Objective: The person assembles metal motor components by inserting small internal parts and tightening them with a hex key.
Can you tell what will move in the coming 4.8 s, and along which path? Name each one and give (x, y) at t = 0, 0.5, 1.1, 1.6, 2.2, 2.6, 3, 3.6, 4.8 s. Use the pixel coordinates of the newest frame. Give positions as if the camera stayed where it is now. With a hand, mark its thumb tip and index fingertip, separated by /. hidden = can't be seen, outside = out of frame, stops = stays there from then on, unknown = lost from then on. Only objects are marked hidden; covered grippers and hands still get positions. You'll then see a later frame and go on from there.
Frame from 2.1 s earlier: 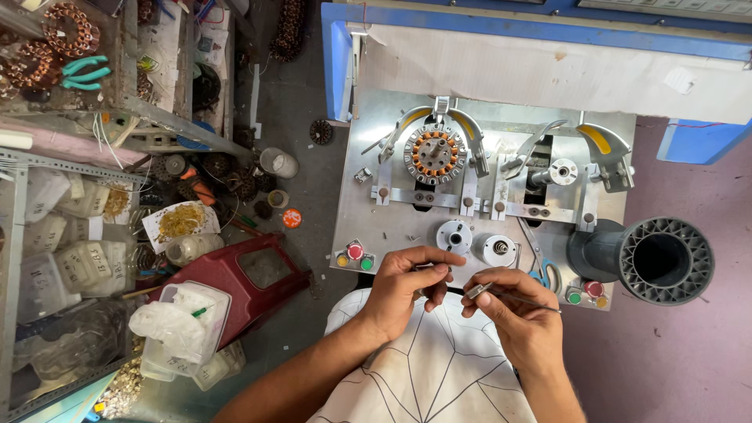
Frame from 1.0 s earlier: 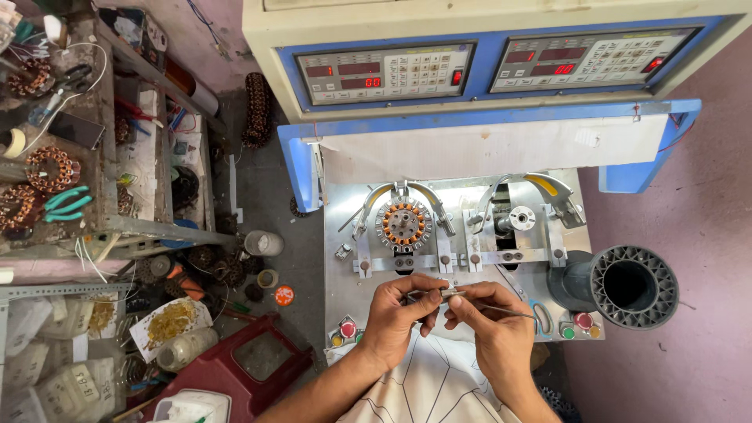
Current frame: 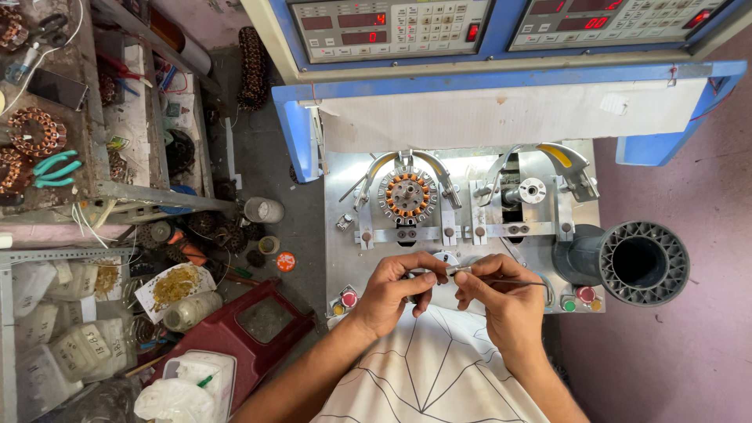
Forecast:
small slotted metal block: (414, 277) (409, 248) (404, 221) (383, 229) (390, 241) (401, 268) (410, 290) (467, 319) hidden
small flat metal plate: (458, 273) (438, 256) hidden hidden hidden (437, 230) (439, 262) hidden hidden
thin long hex key: (515, 283) (486, 265) outside outside (467, 245) (493, 269) (500, 292) (555, 348) hidden
small dark screw: hidden hidden outside outside (406, 217) hidden hidden hidden hidden
left hand: (431, 278)/(442, 275) (425, 258)/(431, 260) (394, 225)/(400, 213) (384, 213)/(384, 206) (403, 228)/(399, 219) (412, 239)/(416, 236) (426, 254)/(430, 265) (477, 304)/(472, 280) unknown
right hand: (461, 278)/(469, 275) (444, 260)/(447, 256) outside outside (417, 221)/(420, 212) (443, 233)/(441, 219) (449, 267)/(442, 248) (506, 288)/(522, 288) unknown

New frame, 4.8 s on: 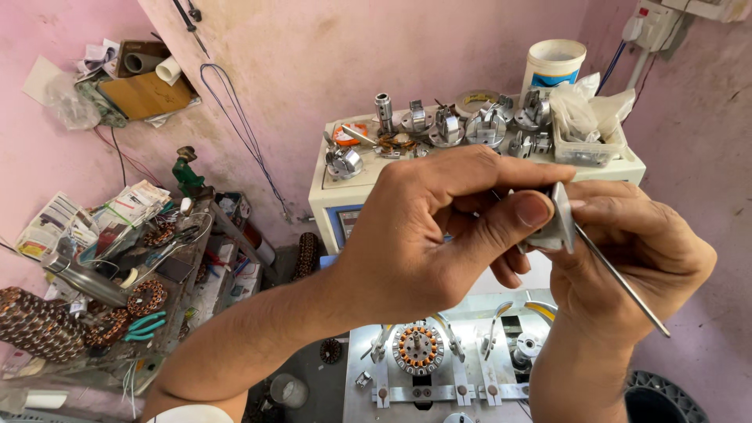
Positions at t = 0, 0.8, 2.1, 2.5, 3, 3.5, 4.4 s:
small slotted metal block: (543, 233) (519, 243) (420, 299) (403, 391) (401, 393) (402, 378) (404, 373)
small flat metal plate: (564, 216) (545, 229) (421, 285) (399, 389) (397, 389) (392, 375) (394, 372)
thin long hex key: (620, 280) (624, 293) (476, 338) (418, 404) (407, 404) (443, 366) (434, 374)
left hand: (549, 214)/(566, 183) (520, 220)/(507, 207) (411, 294)/(414, 288) (395, 391)/(393, 381) (394, 400)/(396, 381) (389, 383)/(392, 366) (393, 380)/(395, 361)
right hand: (554, 234)/(581, 210) (533, 248)/(552, 222) (432, 310)/(436, 285) (419, 393)/(411, 366) (403, 391)/(394, 371) (410, 360)/(411, 347) (411, 374)/(406, 364)

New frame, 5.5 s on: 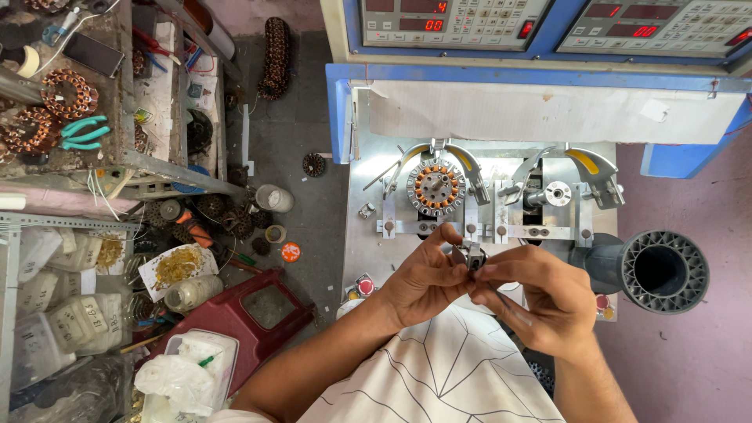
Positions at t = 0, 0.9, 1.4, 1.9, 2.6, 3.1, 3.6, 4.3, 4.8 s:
small slotted metal block: (474, 257) (472, 267) (468, 295) (439, 247) (453, 257) (451, 259) (441, 253) (435, 249) (433, 253)
small flat metal plate: (459, 255) (459, 266) (460, 297) (429, 245) hidden hidden (447, 245) stops
thin long hex key: hidden hidden hidden (588, 256) (501, 268) (498, 286) (573, 267) (467, 257) (466, 260)
left hand: (459, 266)/(460, 235) (452, 258)/(460, 251) (474, 237)/(477, 298) (440, 206)/(445, 255) (434, 215)/(460, 256) (431, 217)/(457, 257) (423, 204)/(458, 252) (433, 212)/(444, 230) (433, 233)/(444, 229)
right hand: (482, 293)/(491, 279) (476, 285)/(477, 251) (482, 307)/(469, 281) (567, 254)/(573, 247) (484, 270)/(494, 264) (466, 277)/(480, 266) (536, 265)/(550, 246) (494, 269)/(486, 252) (497, 269)/(492, 252)

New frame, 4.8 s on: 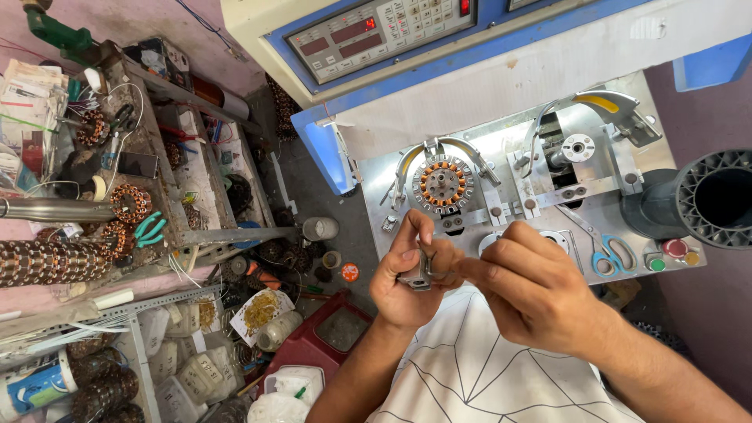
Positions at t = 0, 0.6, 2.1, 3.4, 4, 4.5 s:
small slotted metal block: (416, 273) (413, 274) (441, 250) (437, 246) (448, 260) (484, 269)
thin long hex key: (444, 275) (444, 280) (461, 249) (449, 252) (458, 278) hidden
left hand: (409, 254)/(423, 244) (412, 256)/(423, 245) (433, 218)/(443, 244) (414, 214)/(435, 232) (439, 229)/(450, 251) (489, 260)/(488, 266)
right hand: (482, 274)/(464, 263) (483, 279)/(464, 270) (479, 245)/(470, 239) (460, 255)/(454, 240) (469, 283)/(469, 280) (590, 240)/(602, 235)

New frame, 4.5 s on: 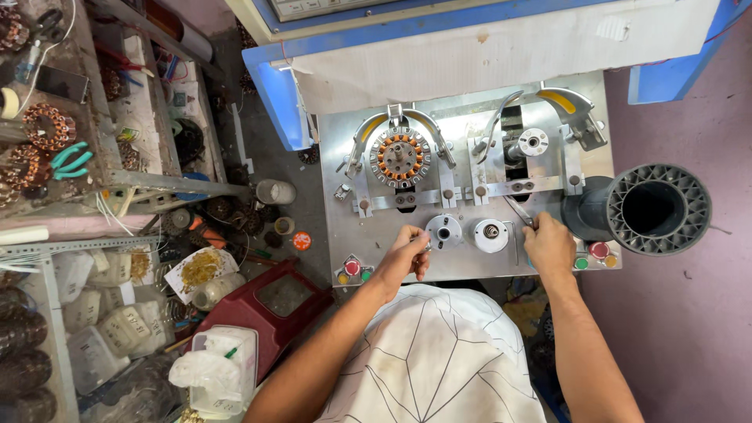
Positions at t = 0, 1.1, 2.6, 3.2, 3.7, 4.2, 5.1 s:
small slotted metal block: (421, 243) (373, 241) (383, 249) (380, 231) (384, 241) (390, 249) hidden
round slotted metal flange hub: (443, 231) (435, 236) (404, 255) (393, 265) (420, 255) (432, 253) (414, 258)
left hand: (426, 234)/(425, 241) (356, 218)/(382, 235) (371, 222)/(388, 244) (373, 207)/(383, 226) (407, 240)/(411, 245) (423, 255)/(413, 223) (407, 261)/(420, 215)
right hand: (525, 229)/(537, 225) (430, 256)/(447, 239) (397, 289)/(426, 271) (389, 299)/(417, 282) (414, 294)/(449, 276) (430, 296)/(461, 273) (426, 299)/(447, 269)

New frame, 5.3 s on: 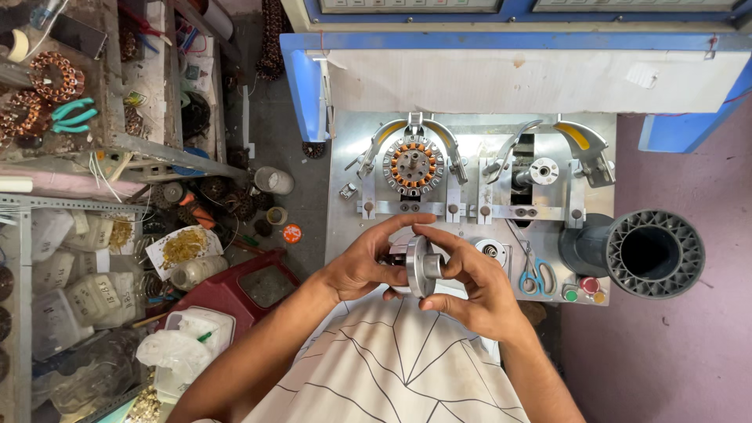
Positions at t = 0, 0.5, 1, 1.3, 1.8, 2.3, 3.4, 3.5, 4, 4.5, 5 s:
small slotted metal block: hidden hidden hidden hidden hidden hidden (383, 238) (383, 240) (386, 242) (374, 217) (382, 218)
round slotted metal flange hub: (419, 267) (402, 258) (401, 256) (394, 245) (385, 235) (386, 247) (428, 264) (428, 265) (431, 257) (424, 252) (428, 243)
thick steel hex key: (510, 261) (524, 262) (532, 263) (426, 274) (413, 247) (408, 268) (455, 244) (458, 243) (460, 239) (466, 236) (471, 231)
left hand: (409, 279)/(432, 219) (382, 264)/(417, 227) (380, 261)/(418, 216) (379, 259)/(405, 203) (379, 253)/(386, 199) (377, 236)/(407, 208) (418, 255)/(427, 228) (416, 246)/(426, 232) (386, 226)/(402, 203) (390, 210)/(382, 208) (376, 186)/(376, 202)
right hand: (423, 308)/(453, 279) (510, 243)/(521, 233) (524, 258)/(532, 259) (449, 290)/(447, 256) (427, 269)/(415, 255) (411, 290)/(413, 277) (450, 276)/(455, 244) (451, 276)/(453, 243) (451, 263)/(454, 245) (448, 258)/(455, 246) (451, 250)/(458, 241)

